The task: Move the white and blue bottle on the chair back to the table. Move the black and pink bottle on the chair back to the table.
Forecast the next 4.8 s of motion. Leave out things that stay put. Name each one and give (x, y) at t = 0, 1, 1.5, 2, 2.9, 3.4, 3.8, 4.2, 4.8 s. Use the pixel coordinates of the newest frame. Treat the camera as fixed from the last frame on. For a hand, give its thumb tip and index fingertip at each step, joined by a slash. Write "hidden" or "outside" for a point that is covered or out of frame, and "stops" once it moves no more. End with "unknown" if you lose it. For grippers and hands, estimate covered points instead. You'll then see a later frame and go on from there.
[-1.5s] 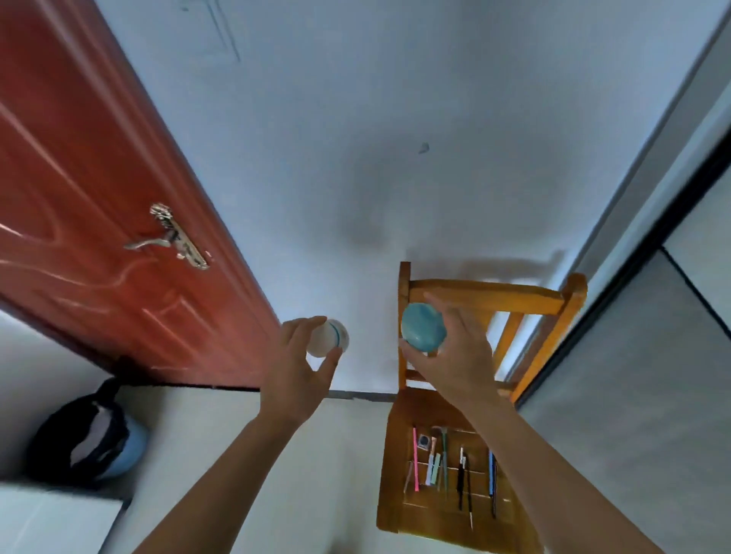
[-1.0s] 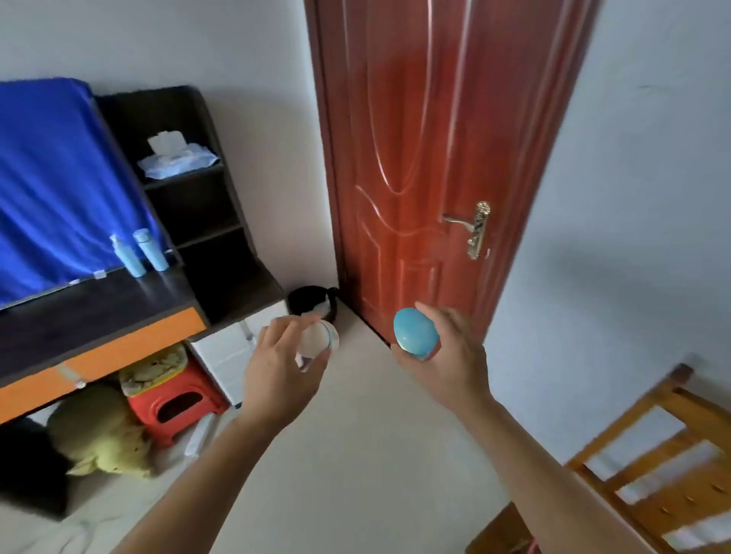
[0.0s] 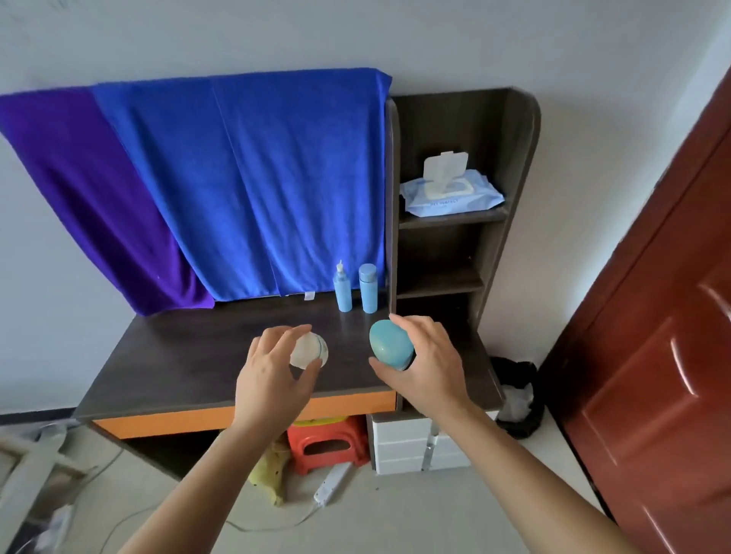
small white jar: (308, 351) (290, 312) (293, 306) hidden hidden hidden hidden hidden hidden
teal blue round jar: (391, 344) (319, 309) (315, 303) (321, 304) stops
left hand: (316, 363)/(309, 330) (287, 307)/(288, 293) (287, 302)/(286, 289) (305, 263)/(303, 237) unknown
right hand: (371, 363)/(392, 318) (304, 307)/(320, 286) (304, 298)/(314, 281) (349, 277)/(366, 252) unknown

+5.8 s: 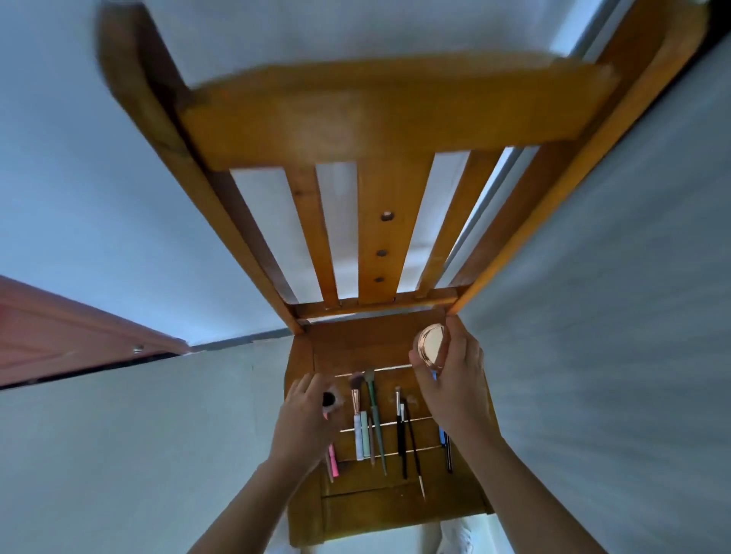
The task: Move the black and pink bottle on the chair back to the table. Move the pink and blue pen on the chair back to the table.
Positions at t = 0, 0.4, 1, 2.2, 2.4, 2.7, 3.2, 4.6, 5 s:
small square black-lidded pot: (330, 400) outside hidden hidden hidden hidden hidden hidden hidden
round pink-gold powder jar: (432, 345) (246, 241) hidden hidden hidden hidden hidden hidden hidden
left hand: (345, 407)/(340, 387) outside unknown
right hand: (413, 353)/(447, 319) (165, 289)/(313, 113) unknown

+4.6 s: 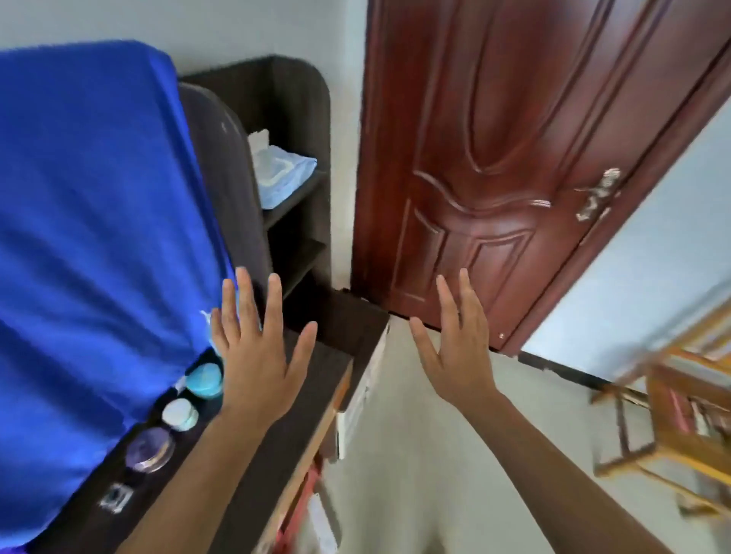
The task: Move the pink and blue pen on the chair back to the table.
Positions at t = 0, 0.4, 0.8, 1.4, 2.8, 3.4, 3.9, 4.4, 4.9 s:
pink pen with short pencil: hidden (686, 418) (686, 418) (686, 418) (686, 418) (692, 417) (702, 407) outside outside
left hand: (307, 323)/(274, 281) (649, 365)/(627, 303) outside outside (714, 412)/(689, 398) (695, 423)/(688, 419) (706, 409)/(705, 406) outside outside
right hand: (419, 317)/(442, 277) outside outside outside outside outside outside outside outside

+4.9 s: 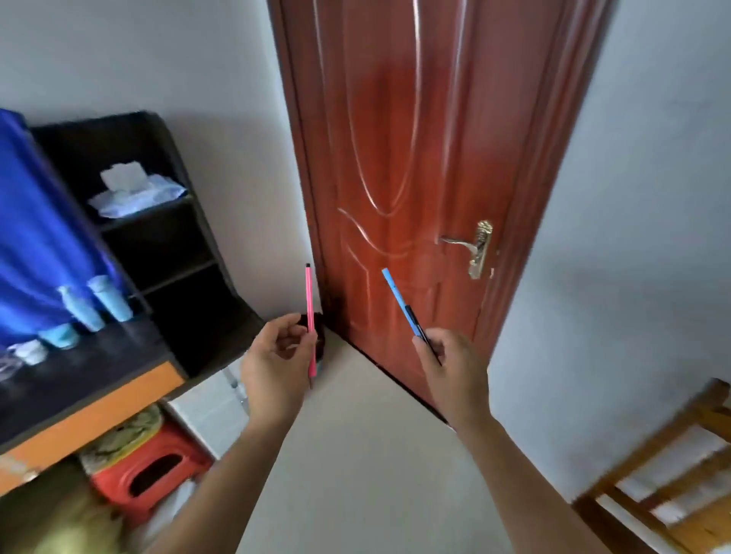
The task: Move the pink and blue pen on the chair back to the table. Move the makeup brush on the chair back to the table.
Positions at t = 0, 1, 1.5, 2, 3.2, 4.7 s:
pink pen with short pencil: (311, 320) outside outside (38, 367) (50, 361) (50, 361)
blue pen with thin black pencil: (405, 308) (58, 267) (33, 307) (68, 334) (66, 356) (66, 356)
left hand: (312, 336)/(305, 320) outside outside (29, 365)/(23, 357) (8, 251)/outside outside
right hand: (419, 341)/(421, 340) (78, 280)/(85, 280) (41, 322)/(50, 322) (70, 342)/(79, 343) (69, 263)/(87, 232) outside

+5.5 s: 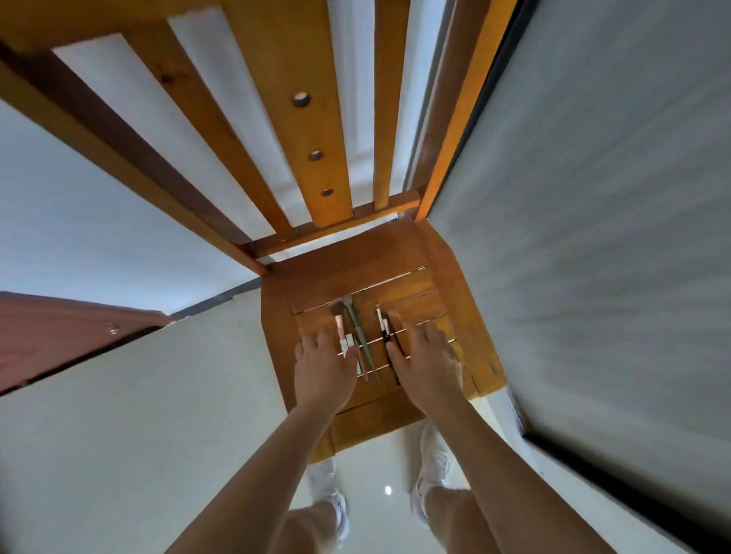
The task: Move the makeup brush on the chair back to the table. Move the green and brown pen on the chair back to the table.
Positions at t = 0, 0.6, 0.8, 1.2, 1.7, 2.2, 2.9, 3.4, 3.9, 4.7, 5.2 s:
white-handled makeup brush with pale green stick: (342, 331) (333, 333) (327, 328) (203, 264) hidden hidden hidden hidden hidden hidden hidden
small black makeup brushes: (386, 334) (386, 327) (391, 321) (401, 258) hidden hidden hidden hidden hidden hidden hidden
left hand: (353, 342)/(334, 328) (339, 342)/(333, 344) (334, 338)/(328, 341) (217, 293)/(218, 302) unknown
right hand: (387, 340)/(402, 322) (389, 341)/(391, 346) (395, 339)/(396, 342) (409, 290)/(412, 292) unknown

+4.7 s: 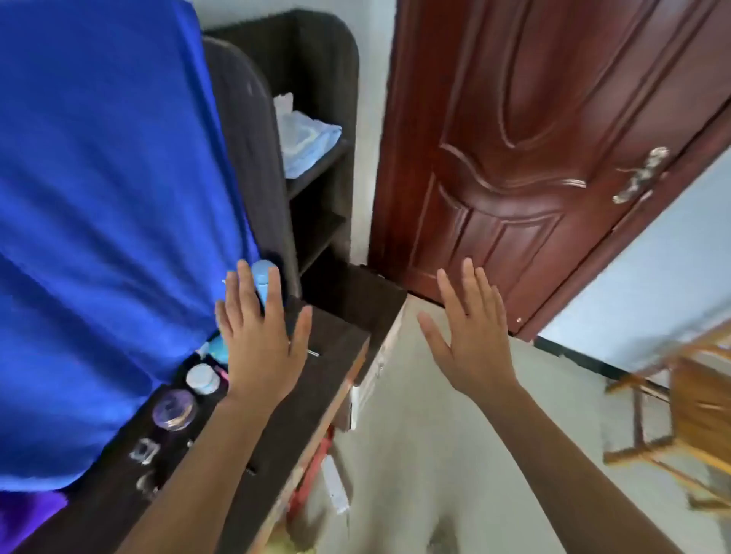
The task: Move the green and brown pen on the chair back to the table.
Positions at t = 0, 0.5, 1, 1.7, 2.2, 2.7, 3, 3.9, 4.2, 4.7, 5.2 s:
short brown pencil: (724, 414) (724, 414) (724, 414) (724, 414) (724, 414) (723, 415) (722, 411) outside outside (721, 427) (388, 508)
green brush with thin dark brush: outside outside outside outside outside outside outside outside outside (687, 350) (415, 389)
left hand: (305, 310)/(273, 275) outside/(716, 311) outside outside outside (723, 417)/(714, 413) (722, 412)/(715, 410) outside outside outside/(721, 439) (406, 528)/(409, 521)
right hand: (427, 312)/(443, 274) outside outside outside outside outside outside outside outside (723, 391)/(717, 382) (448, 419)/(446, 414)

